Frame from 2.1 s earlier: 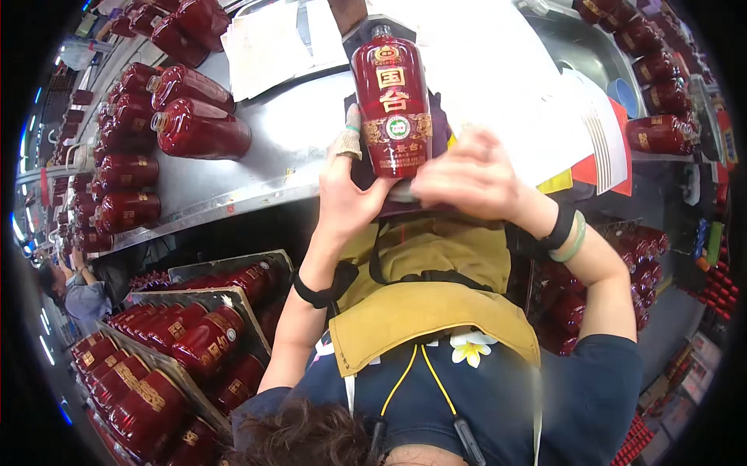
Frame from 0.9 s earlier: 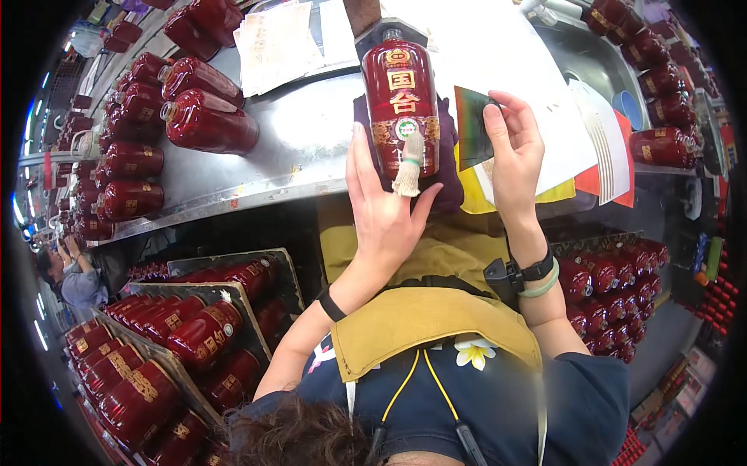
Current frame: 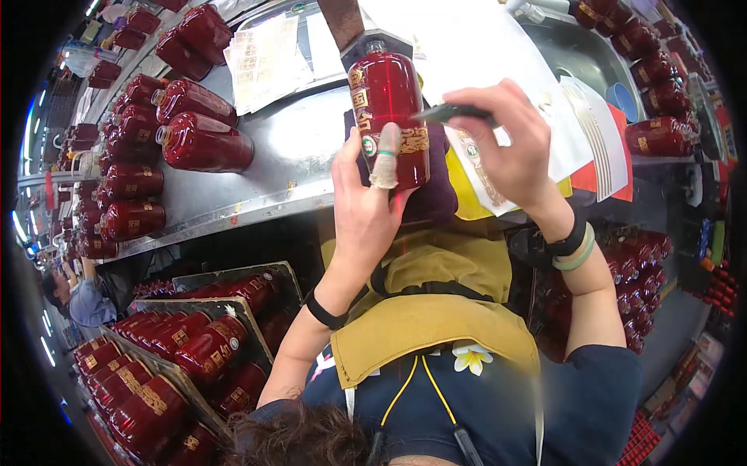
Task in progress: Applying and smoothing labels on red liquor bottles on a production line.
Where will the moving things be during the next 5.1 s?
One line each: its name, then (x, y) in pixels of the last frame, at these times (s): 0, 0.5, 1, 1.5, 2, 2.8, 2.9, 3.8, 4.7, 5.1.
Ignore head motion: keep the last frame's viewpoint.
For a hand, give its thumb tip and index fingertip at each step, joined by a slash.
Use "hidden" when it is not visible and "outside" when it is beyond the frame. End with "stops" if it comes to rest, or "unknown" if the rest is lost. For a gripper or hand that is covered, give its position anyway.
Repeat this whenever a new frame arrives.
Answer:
dark green squeegee card: (451, 114) (377, 179) (397, 114) (451, 97) (407, 92) (387, 200) (393, 159) (503, 62) (487, 123) (441, 188)
left hand: (404, 184)/(389, 127) (395, 181)/(363, 131) (400, 180)/(361, 127) (405, 184)/(419, 130) (396, 174)/(355, 131) (409, 179)/(354, 123) (403, 180)/(353, 127) (344, 142)/(304, 97) (309, 93)/(287, 82) (314, 83)/(318, 46)
right hand: (455, 120)/(451, 101) (399, 169)/(383, 162) (421, 132)/(408, 127) (457, 99)/(463, 86) (431, 104)/(422, 96) (421, 195)/(407, 196) (417, 166)/(406, 157) (507, 54)/(511, 44) (493, 118)/(493, 106) (409, 195)/(395, 164)

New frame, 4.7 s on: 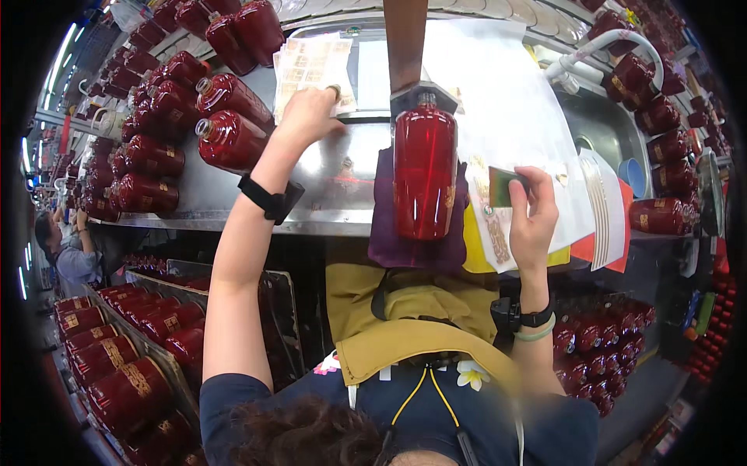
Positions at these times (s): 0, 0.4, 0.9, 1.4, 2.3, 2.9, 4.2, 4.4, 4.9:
dark green squeegee card: (505, 188) (454, 241) (490, 181) (473, 163) (476, 170) (476, 173) (444, 212) (444, 209) (476, 207)
left hand: (344, 119)/(325, 103) (358, 118)/(373, 86) (388, 135)/(372, 100) (421, 149)/(400, 114) (411, 142)/(403, 118) unknown
right hand: (512, 184)/(515, 172) (423, 240)/(419, 212) (449, 171)/(458, 142) (433, 147)/(450, 123) (438, 155)/(453, 124) (437, 159)/(452, 126) (445, 189)/(448, 177) (445, 189)/(449, 178) (462, 162)/(457, 156)

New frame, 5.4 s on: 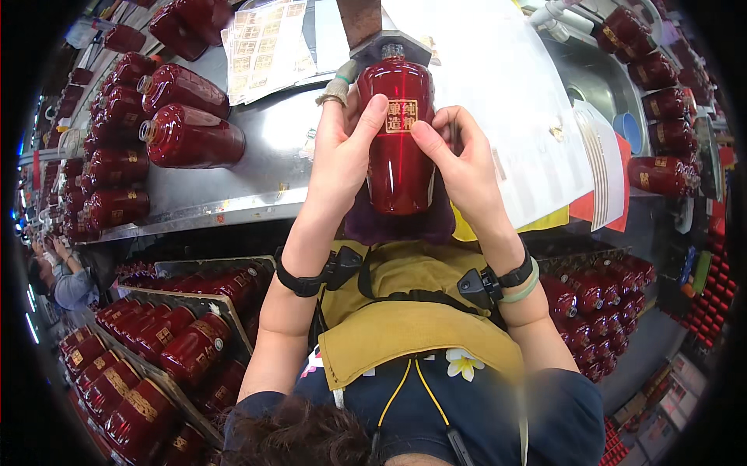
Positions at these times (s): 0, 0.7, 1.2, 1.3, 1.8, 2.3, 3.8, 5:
red glass liquor bottle: (398, 135) (396, 133) (396, 135) (396, 135) (401, 132) (62, 253) hidden hidden
red glass liquor bottle: (195, 136) (195, 136) (195, 136) (195, 136) (195, 136) (195, 136) (395, 172) (400, 146)
dark green squeegee card: (448, 142) (400, 109) (387, 160) (385, 170) (465, 28) (529, 92) hidden (562, 124)
square gold four-character label: (402, 116) (393, 119) (393, 119) (393, 119) (385, 117) hidden hidden hidden
left hand: (384, 98)/(360, 65) (384, 129)/(345, 87) (274, 137)/(304, 102) (294, 128)/(324, 102) (370, 106)/(379, 111) (96, 204)/(78, 195) (371, 135)/(383, 121) (357, 49)/(375, 19)
right hand: (412, 128)/(429, 133) (437, 120)/(417, 110) (410, 179)/(376, 179) (412, 166)/(397, 157) (474, 37)/(471, 19) (536, 90)/(544, 71) (394, 248)/(433, 146) (544, 116)/(550, 116)

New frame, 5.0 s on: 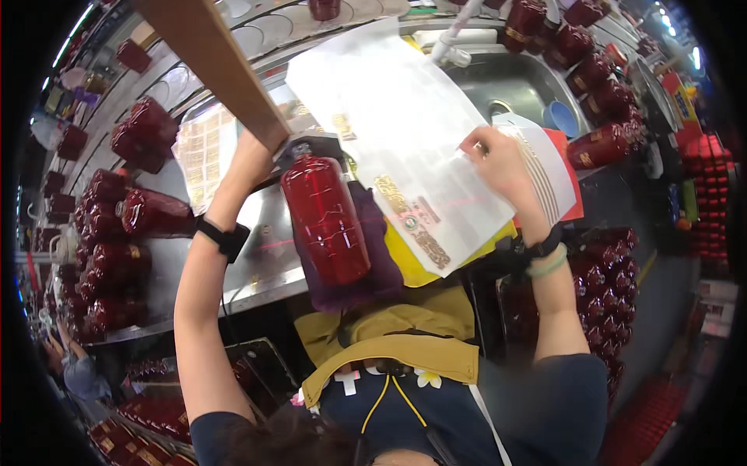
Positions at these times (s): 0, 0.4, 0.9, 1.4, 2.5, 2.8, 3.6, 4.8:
dark green squeegee card: (482, 148) (472, 142) (453, 131) (421, 114) (398, 208) (397, 216) (376, 208) (354, 157)
gold 国台 logo label: (468, 151) (466, 119) (486, 104) (357, 137) (341, 200) (341, 205) (336, 191) (325, 203)
left hand: (286, 139)/(294, 108) (260, 173)/(242, 141) (283, 242)/(262, 209) (357, 151)/(329, 113) (325, 181)/(295, 133) (318, 175)/(299, 139) (330, 162)/(304, 126) (339, 223)/(302, 182)
right hand: (463, 148)/(469, 145) (460, 114)/(476, 116) (474, 85)/(478, 80) (368, 116)/(369, 122) (354, 210)/(362, 213) (355, 216)/(359, 220) (337, 214)/(357, 217) (311, 165)/(335, 162)

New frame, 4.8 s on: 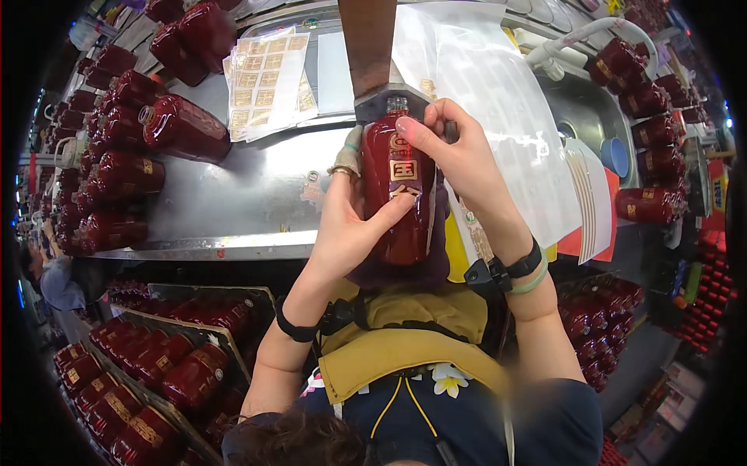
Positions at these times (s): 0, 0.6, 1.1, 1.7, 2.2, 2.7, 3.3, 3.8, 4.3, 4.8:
dark green squeegee card: (449, 132) (460, 166) (459, 166) (459, 156) (459, 154) (407, 129) (405, 116) (456, 147) (456, 162) (456, 161)
left hand: (414, 197)/(375, 139) (391, 163)/(368, 124) (391, 164)/(368, 123) (396, 139)/(378, 115) (389, 135)/(377, 117) (359, 126)/(379, 124) (369, 128)/(375, 114) (392, 171)/(370, 135) (392, 164)/(370, 130) (417, 194)/(372, 130)
right hand: (400, 124)/(423, 130) (415, 155)/(433, 155) (412, 161)/(434, 155) (413, 142)/(430, 146) (413, 141)/(431, 145) (434, 125)/(410, 104) (417, 106)/(395, 91) (448, 118)/(437, 104) (412, 161)/(425, 131) (409, 167)/(423, 127)

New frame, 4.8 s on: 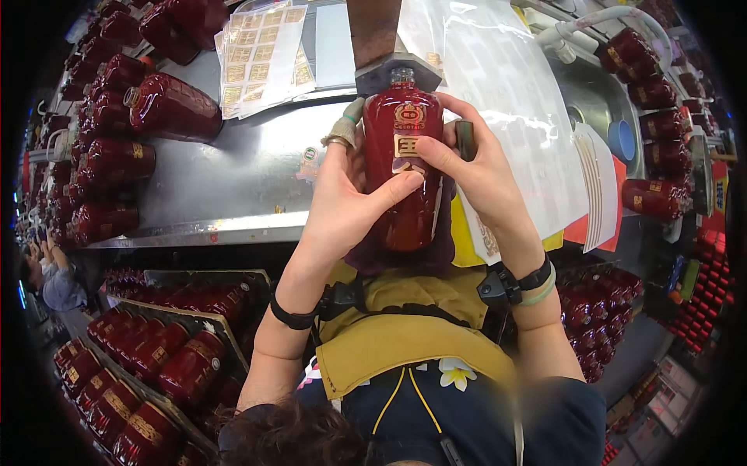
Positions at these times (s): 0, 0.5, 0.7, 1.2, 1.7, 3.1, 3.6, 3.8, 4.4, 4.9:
dark green squeegee card: (465, 140) (464, 143) (465, 141) (457, 123) (459, 127) (469, 169) (469, 176) (469, 176) (474, 189) (463, 198)
left hand: (423, 175)/(373, 105) (420, 175)/(373, 106) (395, 161)/(366, 110) (390, 156)/(370, 112) (365, 153)/(364, 118) (408, 182)/(377, 118) (395, 178)/(368, 113) (404, 177)/(364, 106) (402, 155)/(394, 96) (392, 178)/(389, 123)
right hand: (414, 145)/(429, 103) (411, 154)/(429, 103) (414, 151)/(430, 102) (440, 130)/(445, 87) (465, 134)/(459, 111) (433, 157)/(441, 109) (430, 165)/(441, 115) (433, 162)/(442, 115) (430, 168)/(434, 153) (425, 182)/(431, 173)

